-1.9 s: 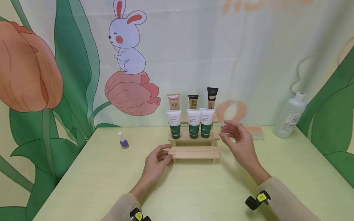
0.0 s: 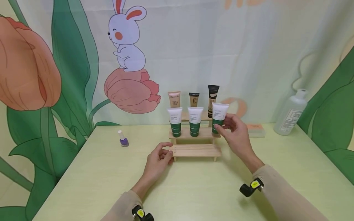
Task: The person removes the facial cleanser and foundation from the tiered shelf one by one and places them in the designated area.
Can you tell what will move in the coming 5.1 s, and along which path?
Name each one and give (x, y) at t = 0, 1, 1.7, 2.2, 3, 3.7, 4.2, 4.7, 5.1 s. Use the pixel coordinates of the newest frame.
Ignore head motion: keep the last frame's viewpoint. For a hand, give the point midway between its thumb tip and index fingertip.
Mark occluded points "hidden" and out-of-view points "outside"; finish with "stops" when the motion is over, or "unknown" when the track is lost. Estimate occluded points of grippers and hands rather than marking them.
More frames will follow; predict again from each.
white and green cleanser tube: (218, 118) (276, 116) (297, 130) (300, 143) (296, 150) (295, 152) (296, 153) stops
right hand: (215, 120) (266, 120) (286, 132) (291, 145) (288, 151) (292, 150) (294, 151) (295, 150) (306, 143)

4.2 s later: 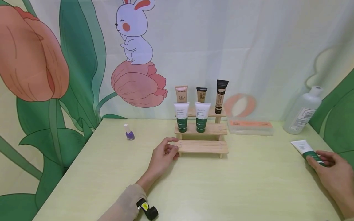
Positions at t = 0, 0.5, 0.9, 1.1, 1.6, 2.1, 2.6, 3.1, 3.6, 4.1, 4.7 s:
right hand: (303, 151) (305, 150) (317, 144) (310, 140) (274, 130) (243, 123) (224, 119) (212, 118) (204, 118) stops

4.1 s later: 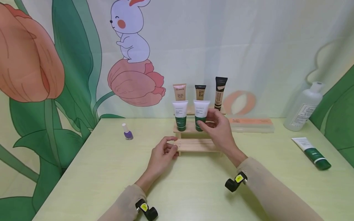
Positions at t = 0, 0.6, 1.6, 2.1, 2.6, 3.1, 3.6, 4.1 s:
white and green cleanser tube: (201, 115) (203, 115) (234, 113) (263, 117) (283, 124) (288, 133) (285, 142) (283, 146)
right hand: (199, 116) (201, 115) (229, 115) (255, 119) (273, 125) (279, 132) (277, 139) (274, 144)

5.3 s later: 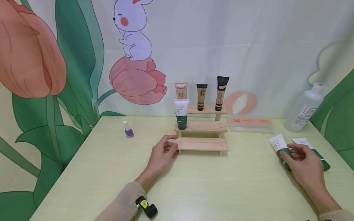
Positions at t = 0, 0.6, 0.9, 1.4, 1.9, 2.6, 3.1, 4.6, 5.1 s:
right hand: (276, 146) (276, 146) (277, 145) (284, 135) (269, 129) (225, 120) (205, 115) (183, 114) (182, 114)

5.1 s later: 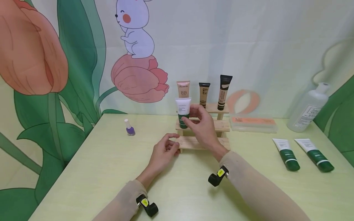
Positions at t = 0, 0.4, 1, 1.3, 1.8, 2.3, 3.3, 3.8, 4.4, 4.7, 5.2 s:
white and green cleanser tube: (184, 113) (186, 113) (204, 106) (214, 105) (232, 104) (247, 106) (255, 125) (253, 133) (251, 141) (251, 144) (248, 147)
right hand: (184, 113) (186, 112) (203, 107) (213, 107) (229, 106) (242, 108) (249, 125) (248, 132) (246, 137) (245, 140) (244, 141)

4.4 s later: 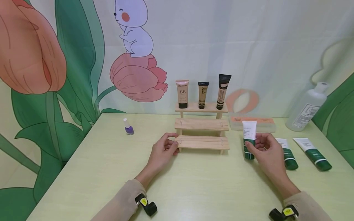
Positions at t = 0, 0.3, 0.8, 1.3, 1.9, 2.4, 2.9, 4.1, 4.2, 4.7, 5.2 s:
white and green cleanser tube: (249, 140) (249, 144) (247, 147) (248, 148) stops
right hand: (245, 137) (244, 140) (243, 140) (246, 140) (247, 137) (252, 132) (249, 130) (222, 100) (222, 99) (218, 97) (219, 97)

